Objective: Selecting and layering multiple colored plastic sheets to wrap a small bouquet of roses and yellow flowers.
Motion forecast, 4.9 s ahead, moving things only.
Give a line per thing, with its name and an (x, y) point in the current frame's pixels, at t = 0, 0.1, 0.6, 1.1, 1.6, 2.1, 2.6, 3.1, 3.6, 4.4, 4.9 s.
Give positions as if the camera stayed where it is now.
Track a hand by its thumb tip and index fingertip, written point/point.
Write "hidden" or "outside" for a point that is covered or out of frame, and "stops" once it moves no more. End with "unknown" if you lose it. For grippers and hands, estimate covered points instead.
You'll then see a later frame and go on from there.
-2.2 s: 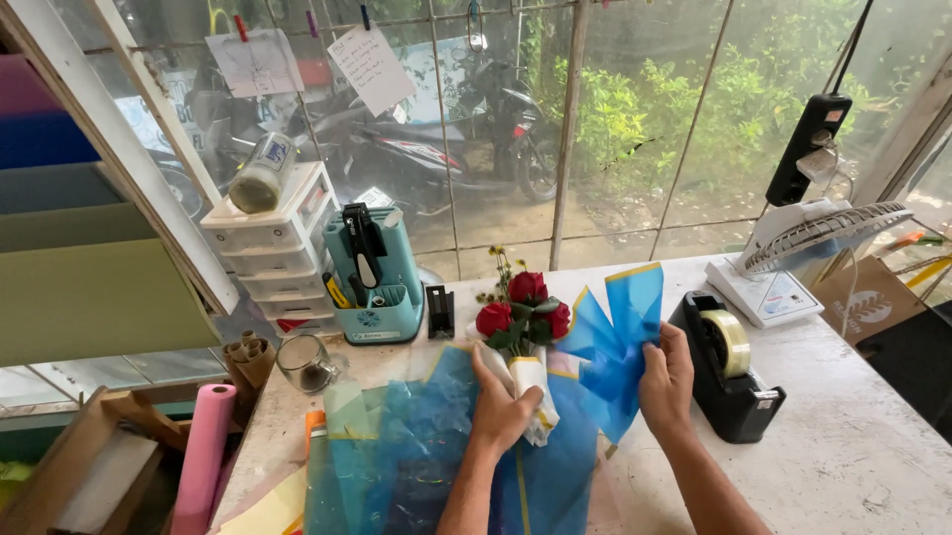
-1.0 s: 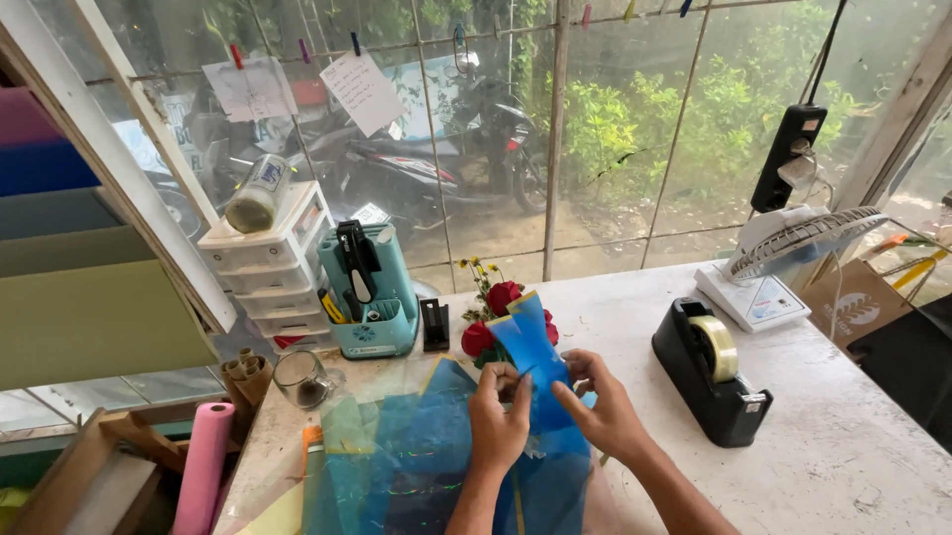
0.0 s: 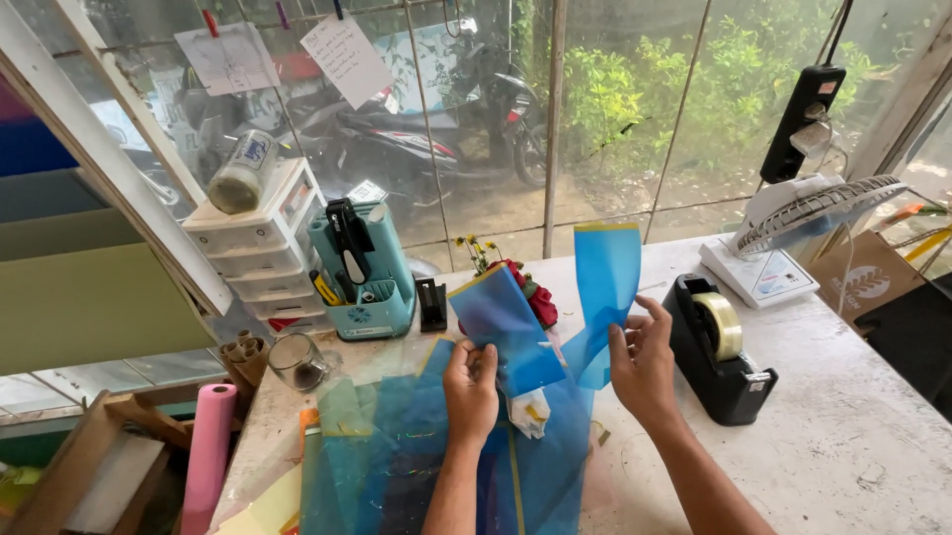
blue plastic sheet with gold edge: (504, 330) (502, 328) (500, 327) (522, 338) (494, 347) (494, 352) (480, 343) (474, 345) (483, 346) (497, 343) (503, 344)
blue plastic sheet with gold edge: (604, 297) (617, 298) (604, 329) stops
left hand: (488, 347)/(490, 360) (489, 346)/(491, 358) (482, 346)/(493, 335) (515, 356)/(512, 336) (509, 353)/(503, 334) (511, 354)/(488, 344) (497, 348)/(482, 341) (494, 344)/(488, 342) (505, 347)/(488, 340) (558, 377)/(532, 347) (557, 382)/(532, 348)
right hand: (612, 328)/(633, 300) (623, 327)/(644, 295) (585, 354)/(596, 314) (552, 374)/(548, 378) (563, 377)/(559, 394) (546, 388)/(537, 358) (544, 384)/(532, 363) (548, 376)/(542, 390) (544, 380)/(561, 390) (556, 368)/(553, 342) (562, 356)/(550, 344)

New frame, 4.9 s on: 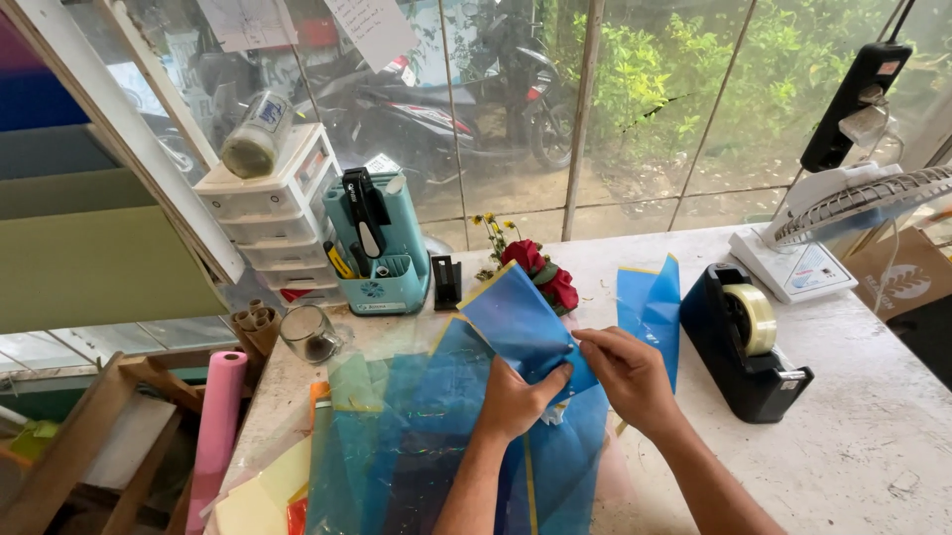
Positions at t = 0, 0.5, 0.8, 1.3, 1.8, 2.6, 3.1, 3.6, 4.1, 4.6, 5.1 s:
blue plastic sheet with gold edge: (524, 327) (528, 330) (501, 326) (493, 325) (498, 324) (505, 335) (573, 308) (540, 318) (521, 331) (482, 299) (571, 302)
small white paper strip: hidden hidden hidden hidden hidden hidden (545, 411) (558, 439) (558, 439) (552, 444) (713, 413)
left hand: (578, 369)/(553, 333) (587, 365)/(533, 344) (549, 352)/(522, 333) (542, 347)/(509, 325) (533, 339)/(528, 332) (532, 340)/(518, 378) (558, 364)/(547, 397) (564, 352)/(593, 338) (531, 335)/(529, 367) (493, 330)/(488, 364) (538, 343)/(504, 337)
right hand: (586, 343)/(574, 330) (589, 340)/(583, 336) (587, 353)/(579, 346) (576, 382)/(566, 384) (677, 349)/(681, 340) (555, 406)/(548, 345) (633, 325)/(622, 316) (618, 342)/(605, 340) (601, 351)/(588, 349) (560, 435)/(546, 433) (671, 383)/(654, 384)

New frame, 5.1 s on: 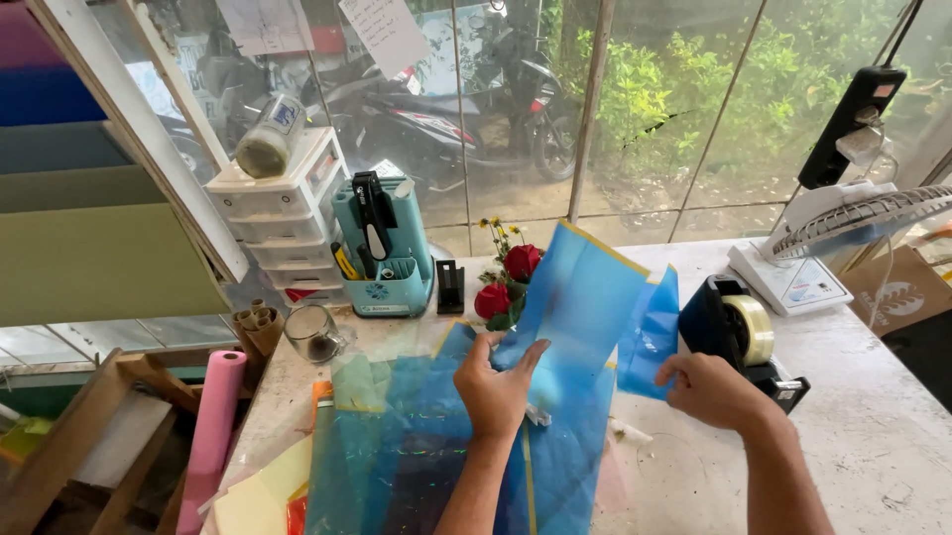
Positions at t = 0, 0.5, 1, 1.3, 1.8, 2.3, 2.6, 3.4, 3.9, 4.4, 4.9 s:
blue plastic sheet with gold edge: (577, 308) (544, 296) (540, 299) (574, 305) (576, 328) (574, 323) (647, 310) (619, 320) (554, 317) (562, 308) (559, 306)
left hand: (543, 347)/(511, 341) (522, 332)/(511, 343) (517, 327)/(509, 347) (546, 334)/(535, 343) (520, 333)/(527, 335) (494, 333)/(517, 346) (433, 330)/(466, 355) (478, 338)/(492, 370) (573, 350)/(537, 314) (585, 347)/(533, 312) (538, 358)/(550, 332)
right hand: (673, 391)/(656, 392) (669, 421)/(670, 420) (658, 373)/(655, 376) (617, 374)/(605, 350) (601, 360)/(595, 377) (603, 353)/(600, 376) (636, 336)/(634, 361) (605, 347)/(605, 348) (587, 360)/(576, 336) (588, 368)/(600, 321) (598, 351)/(621, 323)

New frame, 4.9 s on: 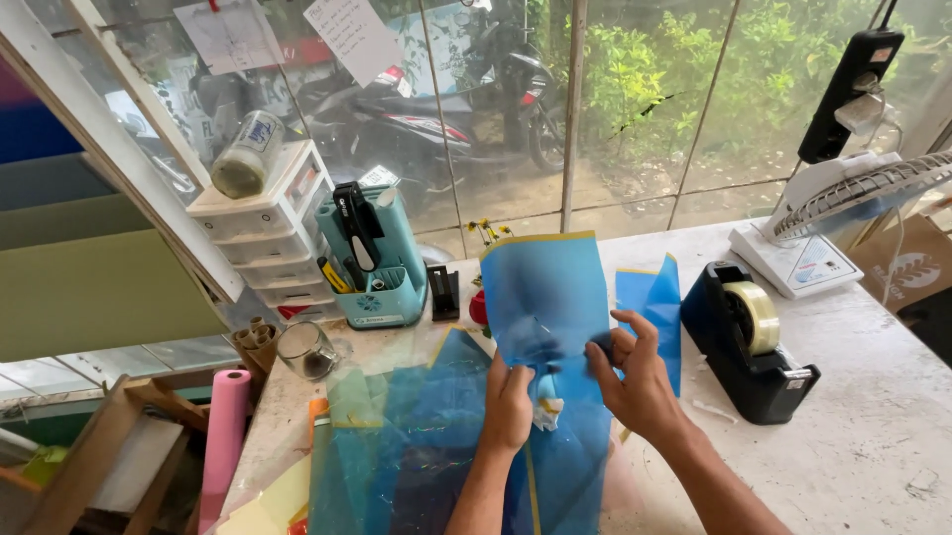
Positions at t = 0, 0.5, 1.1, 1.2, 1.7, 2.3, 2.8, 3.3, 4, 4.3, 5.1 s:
blue plastic sheet with gold edge: (546, 308) (569, 305) (521, 307) (513, 317) (541, 329) (557, 335) (560, 381) (564, 383) (538, 350) (494, 336) (561, 328)
left hand: (528, 364)/(539, 335) (540, 362)/(547, 322) (551, 352)/(550, 339) (556, 354)/(548, 335) (566, 356)/(562, 362) (489, 339)/(490, 337) (491, 357)/(492, 356) (475, 362)/(489, 359) (444, 335)/(446, 312) (524, 345)/(517, 341) (547, 353)/(548, 368)
right hand: (591, 351)/(611, 322) (571, 368)/(575, 333) (575, 364)/(611, 317) (572, 364)/(592, 333) (592, 343)/(600, 368) (614, 345)/(603, 350) (620, 367)/(607, 357) (631, 362)/(609, 342) (632, 363)/(593, 341) (577, 362)/(557, 352) (576, 355)/(571, 350)

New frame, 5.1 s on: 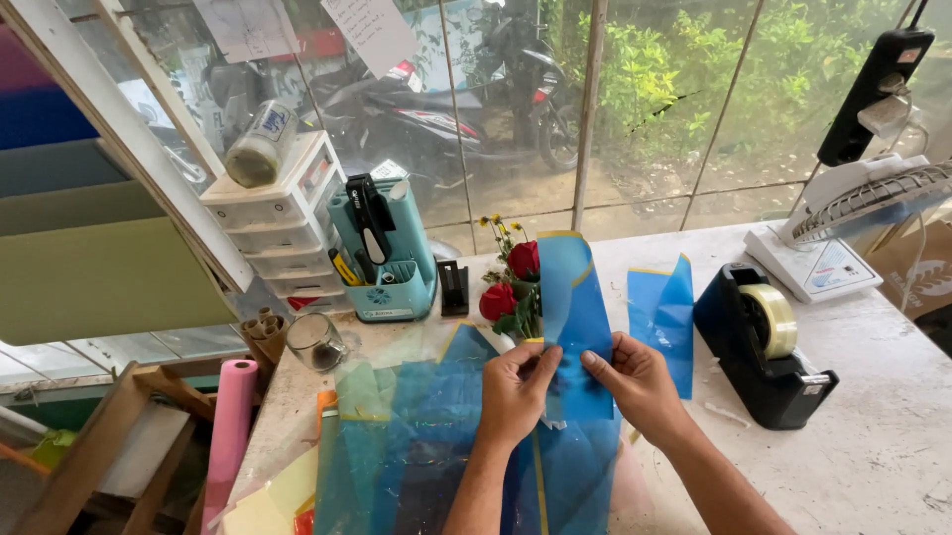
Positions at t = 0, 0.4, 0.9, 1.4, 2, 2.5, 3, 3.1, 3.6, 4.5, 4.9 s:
blue plastic sheet with gold edge: (574, 327) (578, 322) (578, 328) (587, 326) (584, 326) (585, 326) (580, 332) (581, 329) (582, 327) (608, 325) (665, 290)
left hand: (560, 352)/(560, 367) (555, 353)/(565, 365) (552, 355)/(558, 375) (560, 362)/(567, 352) (556, 356)/(566, 353) (564, 362)/(572, 361) (564, 358)/(573, 365) (565, 358)/(573, 367) (563, 360)/(569, 360) (542, 347)/(554, 347) (618, 411)/(611, 418)
right hand: (589, 355)/(582, 350) (600, 349)/(591, 345) (601, 349)/(581, 348) (601, 348)/(579, 337) (599, 348)/(581, 342) (598, 350)/(584, 334) (586, 365)/(570, 341) (588, 364)/(572, 334) (596, 371)/(582, 348) (608, 368)/(604, 377) (648, 336)/(648, 340)

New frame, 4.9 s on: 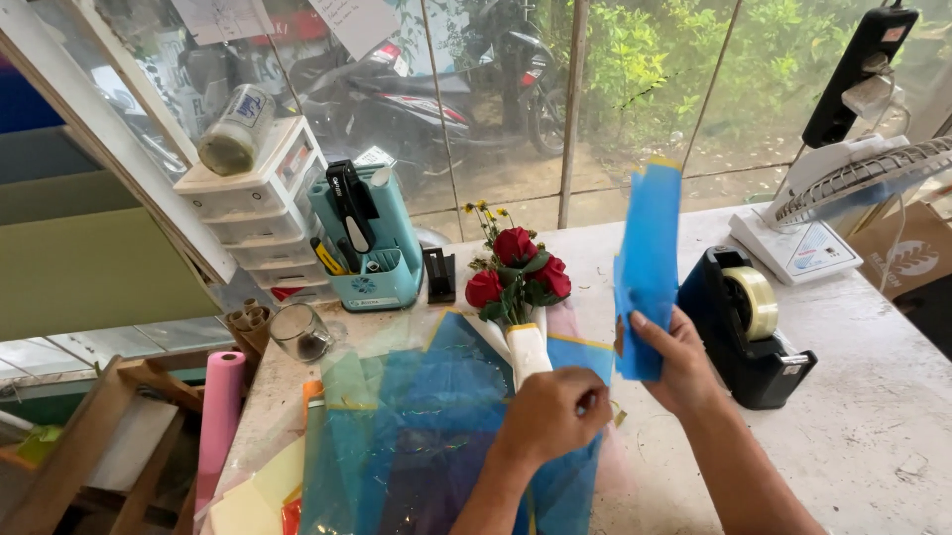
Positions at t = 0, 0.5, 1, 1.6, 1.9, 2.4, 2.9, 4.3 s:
blue plastic sheet with gold edge: (650, 273) (667, 263) (663, 262) (588, 296) (529, 317) (529, 339) (524, 335) (611, 355)
left hand: (603, 394)/(597, 401) (661, 443)/(659, 445) (676, 470)/(679, 449) (550, 339)/(571, 315) (541, 329)/(542, 343) (541, 331)/(535, 348) (533, 327)/(530, 346) (608, 400)/(584, 404)
right hand: (634, 319)/(633, 324) (649, 307)/(644, 309) (646, 307)/(633, 288) (587, 346)/(580, 311) (558, 367)/(544, 340) (563, 355)/(546, 359) (559, 358)/(561, 370) (657, 300)/(636, 294)

